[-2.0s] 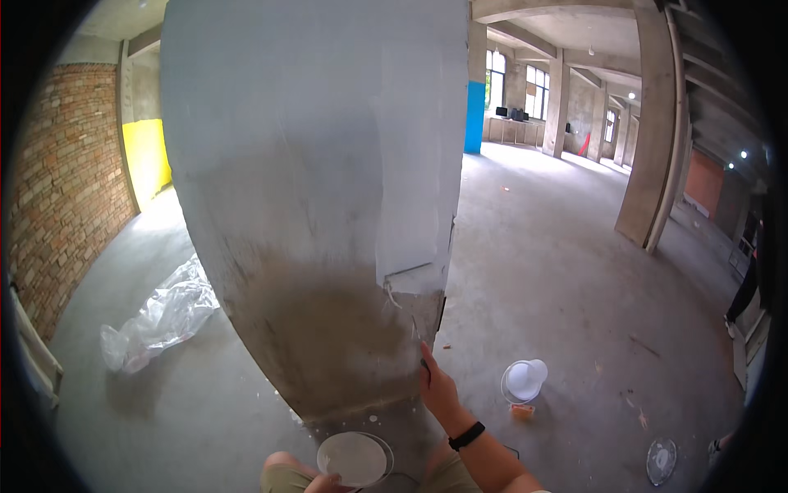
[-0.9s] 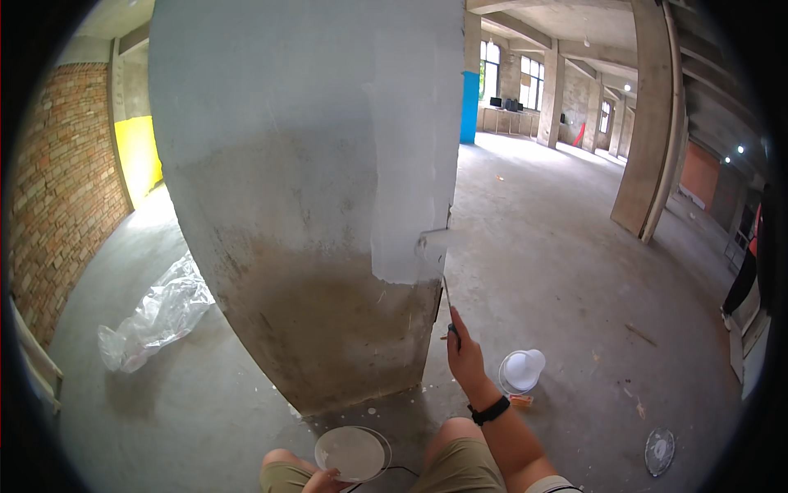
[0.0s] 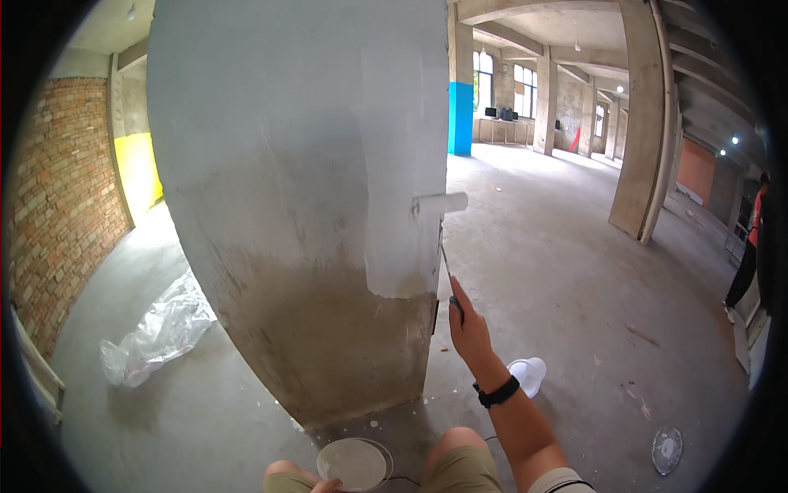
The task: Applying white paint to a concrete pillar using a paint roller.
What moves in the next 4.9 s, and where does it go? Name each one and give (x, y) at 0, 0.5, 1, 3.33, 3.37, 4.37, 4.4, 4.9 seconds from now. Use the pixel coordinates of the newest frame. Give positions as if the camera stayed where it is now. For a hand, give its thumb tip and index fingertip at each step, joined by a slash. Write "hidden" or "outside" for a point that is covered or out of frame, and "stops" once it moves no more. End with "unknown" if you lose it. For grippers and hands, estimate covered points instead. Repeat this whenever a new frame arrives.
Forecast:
paint roller with blue handle: (442, 246) (437, 305) (434, 318) (433, 144) (436, 134) (437, 221) (438, 228) (435, 296)
right hand: (454, 308)/(457, 281) (449, 359)/(452, 334) (448, 371)/(450, 346) (448, 219)/(451, 185) (449, 204)/(452, 171) (453, 282)/(456, 250) (452, 290)/(456, 259) (448, 351)/(450, 326)

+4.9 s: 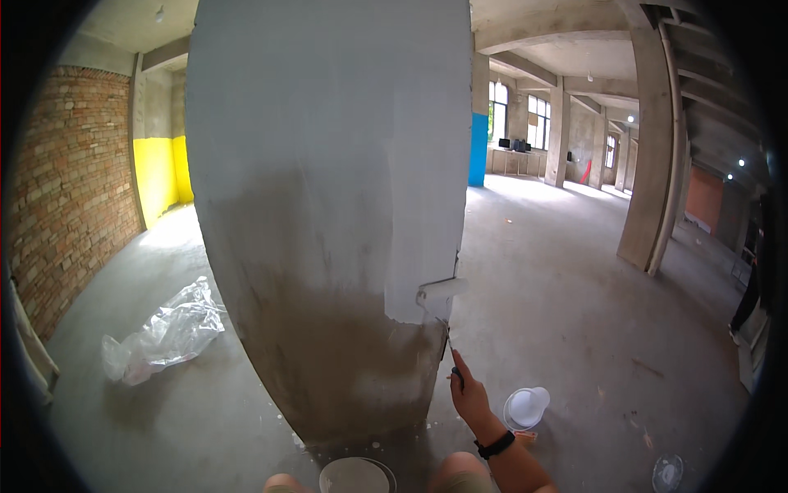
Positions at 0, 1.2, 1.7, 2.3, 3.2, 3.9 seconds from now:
paint roller with blue handle: (445, 324) (423, 356) (425, 260) (420, 233) (416, 359) (439, 354)
right hand: (455, 378)/(458, 353) (431, 406)/(436, 385) (441, 326)/(447, 299) (430, 298)/(437, 273) (427, 409)/(431, 389) (445, 399)/(451, 381)

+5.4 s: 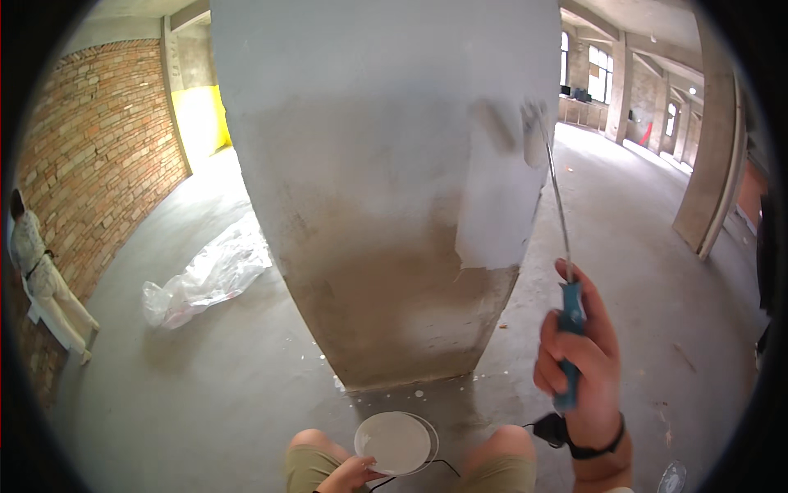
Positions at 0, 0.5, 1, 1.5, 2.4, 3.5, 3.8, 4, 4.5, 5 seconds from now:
paint roller with blue handle: (559, 210) (673, 300) (530, 234) (515, 231) (459, 77) (450, 213) (447, 237) (447, 252) (443, 286) (438, 308)
white bucket of paint: (393, 442) (386, 443) (369, 440) (372, 435) stops
left hand: (372, 462)/(379, 455) (369, 460)/(374, 454) (349, 461)/(356, 452) (352, 455)/(358, 444) (359, 455)/(365, 445) stops
right hand: (562, 340)/(563, 268) outside/(570, 320) (515, 355)/(532, 297) (511, 324)/(524, 289) (468, 167)/(482, 123) (449, 296)/(463, 260) (446, 315)/(460, 279) (446, 328)/(459, 292) (443, 357)/(455, 324) (440, 376)/(452, 344)

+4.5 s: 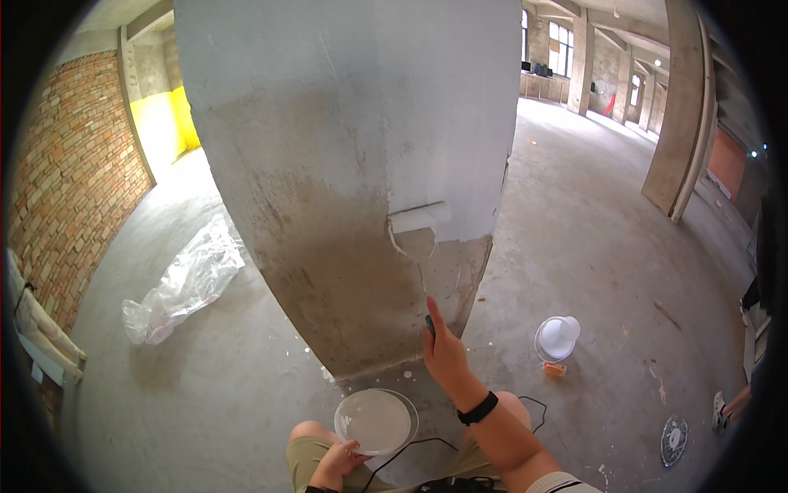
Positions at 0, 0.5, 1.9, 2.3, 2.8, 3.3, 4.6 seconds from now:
paint roller with blue handle: (419, 263) (416, 286) (416, 260) (415, 285) (415, 290) (441, 292) (423, 302)
right hand: (426, 333)/(435, 299) (426, 353)/(434, 320) (424, 334)/(434, 297) (423, 354)/(432, 320) (423, 358)/(433, 323) (443, 358)/(454, 332) (442, 366)/(432, 367)

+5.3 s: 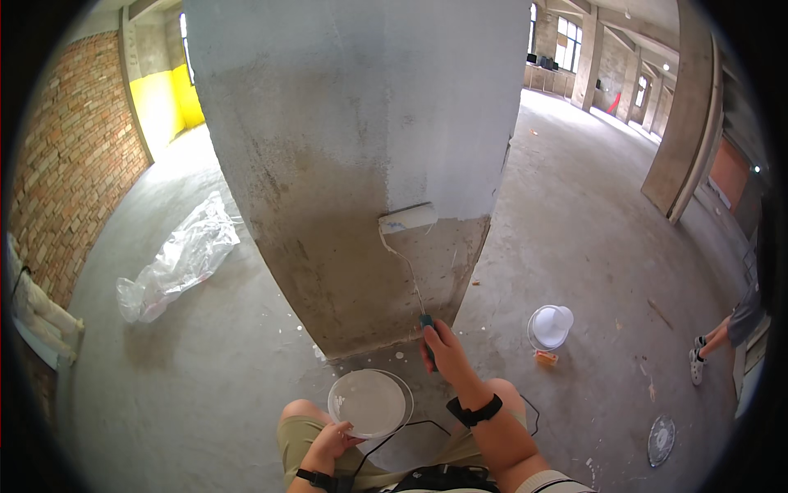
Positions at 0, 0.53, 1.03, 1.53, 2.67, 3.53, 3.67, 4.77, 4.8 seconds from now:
paint roller with blue handle: (409, 265) (409, 266) (407, 236) (406, 225) (410, 161) (411, 207) (411, 224) (415, 187) (414, 180)
right hand: (427, 328)/(417, 330) (421, 329)/(412, 332) (419, 307)/(411, 311) (418, 296)/(409, 300) (419, 237)/(406, 246) (423, 275)/(412, 284) (423, 292)/(412, 301) (427, 271)/(433, 237) (428, 262)/(433, 227)

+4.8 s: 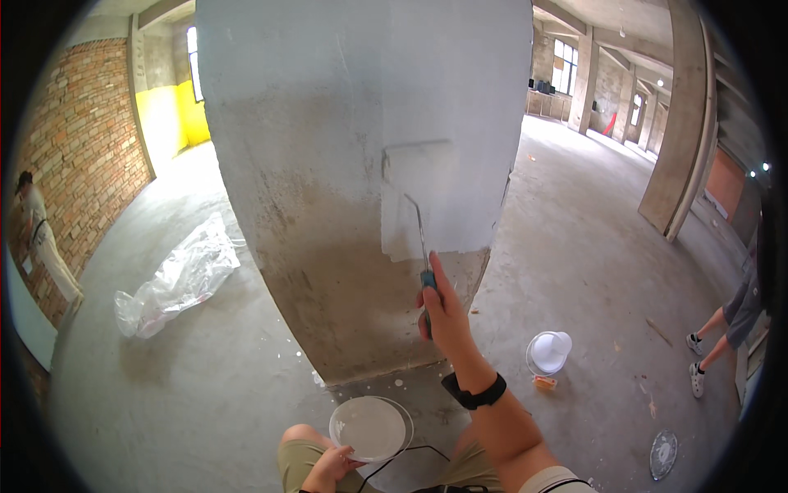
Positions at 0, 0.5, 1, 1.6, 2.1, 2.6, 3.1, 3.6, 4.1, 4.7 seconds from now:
paint roller with blue handle: (417, 212) (421, 56) (429, 123) (426, 256) (437, 285) (448, 328) (422, 409) (409, 413) (407, 412) (397, 408)
white bucket of paint: (367, 429) (367, 426) (366, 419) (367, 418) (366, 427) (375, 390) (379, 399) (393, 403) (385, 396) (385, 400)
left hand: (353, 449)/(356, 440) (349, 448)/(353, 440) (344, 439)/(350, 435) (348, 443)/(355, 440) (350, 444)/(357, 436) (360, 410)/(365, 405) (370, 421)/(368, 413) (379, 424)/(378, 412) (374, 419)/(372, 406) (374, 420)/(370, 407)
right hand: (430, 292)/(435, 258) (432, 130)/(430, 110) (449, 203)/(443, 178) (436, 322)/(437, 300) (448, 358)/(446, 342) (460, 393)/(462, 378) (474, 419)/(467, 405) (457, 422)/(458, 413) (450, 420)/(452, 413) (441, 413)/(441, 408)

